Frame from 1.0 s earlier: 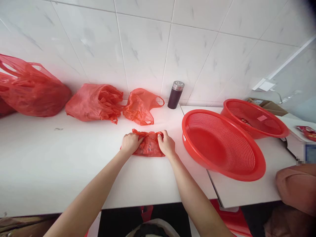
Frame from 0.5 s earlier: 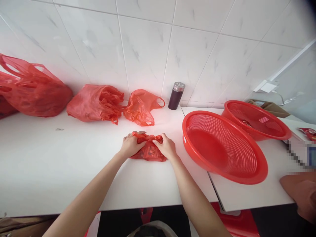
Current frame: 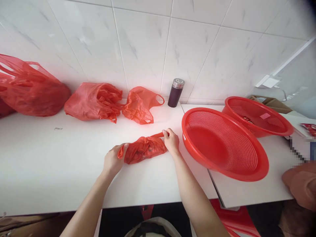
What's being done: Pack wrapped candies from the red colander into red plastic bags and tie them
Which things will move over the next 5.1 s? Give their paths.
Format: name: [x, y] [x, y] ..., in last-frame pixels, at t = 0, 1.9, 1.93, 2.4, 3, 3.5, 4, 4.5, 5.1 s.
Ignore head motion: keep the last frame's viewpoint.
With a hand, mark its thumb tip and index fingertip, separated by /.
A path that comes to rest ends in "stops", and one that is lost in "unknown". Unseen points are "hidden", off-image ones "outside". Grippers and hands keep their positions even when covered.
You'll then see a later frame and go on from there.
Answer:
red plastic bag: [145, 149] [9, 165] stops
red plastic bag: hidden hidden hidden [160, 132] [181, 146] [166, 154] [165, 152] [151, 162] [155, 163]
crumpled empty red plastic bags: [141, 105] [141, 105] [141, 105] [153, 126] [149, 103] [150, 106] stops
left hand: [128, 145]/[131, 146] [80, 134]/[77, 124] [91, 134]/[88, 123] unknown
right hand: [164, 131]/[165, 136] [124, 130]/[120, 123] [120, 132]/[115, 124] [149, 138]/[146, 132] [199, 135]/[195, 133] [195, 133]/[197, 132] [186, 136]/[187, 135] [156, 164]/[154, 151] [180, 139]/[178, 137]

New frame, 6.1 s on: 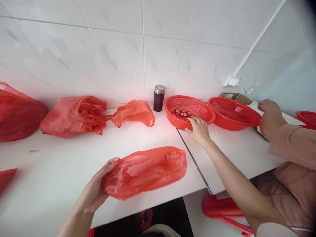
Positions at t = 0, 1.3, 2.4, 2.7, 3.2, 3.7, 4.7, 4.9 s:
red plastic colander: [189, 113] [183, 129] stops
red and gold wrapped candy: hidden [162, 133] [140, 172] stops
red candy with wedding couple print: hidden hidden [173, 131] [158, 158] [153, 171] stops
small red-orange wrapped candy: hidden hidden hidden hidden hidden [183, 134] [145, 177] [145, 177]
dark red candy with white heart: hidden hidden hidden [181, 126] [181, 126] [181, 126] [180, 129] [171, 128]
left hand: [116, 165]/[119, 161] [118, 167]/[119, 164] [121, 184]/[119, 170] [122, 183]/[121, 169] [123, 186]/[124, 173] [125, 187]/[124, 174] [122, 189]/[122, 175] [121, 189]/[122, 174]
right hand: [187, 129]/[185, 121] [161, 131]/[154, 129] [175, 131]/[169, 125] [160, 155]/[149, 144] [186, 136]/[185, 125] [187, 138]/[184, 136] [180, 138]/[176, 136] [174, 126]/[172, 122]

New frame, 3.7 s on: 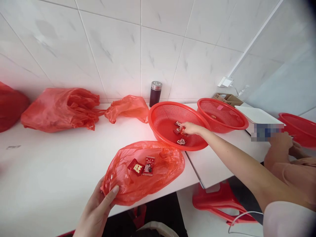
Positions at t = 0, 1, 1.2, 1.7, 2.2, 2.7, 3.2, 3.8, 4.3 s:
small red-orange wrapped candy: [178, 130] [140, 172] stops
dark red candy with white heart: [178, 124] [175, 126] [167, 124] [151, 179] stops
dark red candy with white heart: [181, 142] [181, 142] [181, 142] [181, 141] [181, 141] [170, 125] [139, 163] stops
dark brown and orange wrapped candies: hidden hidden hidden [178, 126] [178, 126] [178, 126] [178, 126] [179, 125] [156, 138]
right hand: [182, 134]/[179, 132] [175, 135]/[172, 132] [170, 122]/[168, 118] [155, 146]/[150, 140] [181, 144]/[176, 137] [171, 126]/[168, 123] [157, 135]/[149, 134] [178, 129]/[175, 126] [158, 141]/[151, 139]

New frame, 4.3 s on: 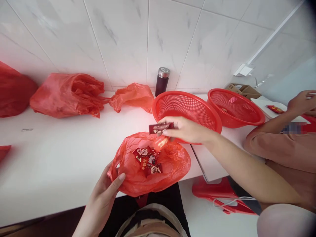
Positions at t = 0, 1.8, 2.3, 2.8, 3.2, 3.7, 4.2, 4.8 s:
red plastic bag: [150, 163] hidden [115, 191] hidden hidden hidden [95, 170] [99, 160]
right hand: [163, 132]/[156, 129] [180, 119]/[172, 103] [173, 204]/[165, 200] [154, 86]/[153, 81] unknown

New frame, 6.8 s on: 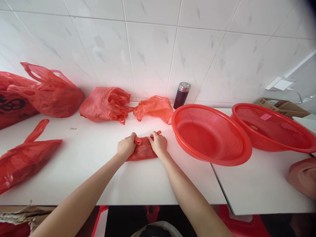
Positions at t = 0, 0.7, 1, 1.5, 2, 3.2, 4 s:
red plastic bag: [142, 149] [138, 151] [143, 151] [78, 152] [30, 156] stops
dark purple thermos: [181, 97] [181, 97] [181, 97] [181, 97] [181, 97] [180, 97] [158, 131]
silver thermos lid: [184, 86] [184, 86] [184, 86] [184, 86] [184, 86] [182, 86] [163, 105]
left hand: [133, 142]/[136, 139] [109, 144]/[112, 153] [133, 138]/[131, 134] [92, 137]/[83, 139] [114, 130]/[112, 125] [159, 122]/[159, 122] [169, 143]/[151, 115]
right hand: [148, 137]/[151, 137] [159, 131]/[156, 131] [159, 129]/[157, 128] [157, 132]/[157, 130] [156, 108]/[154, 103] [177, 90]/[189, 77] [158, 127]/[163, 78]

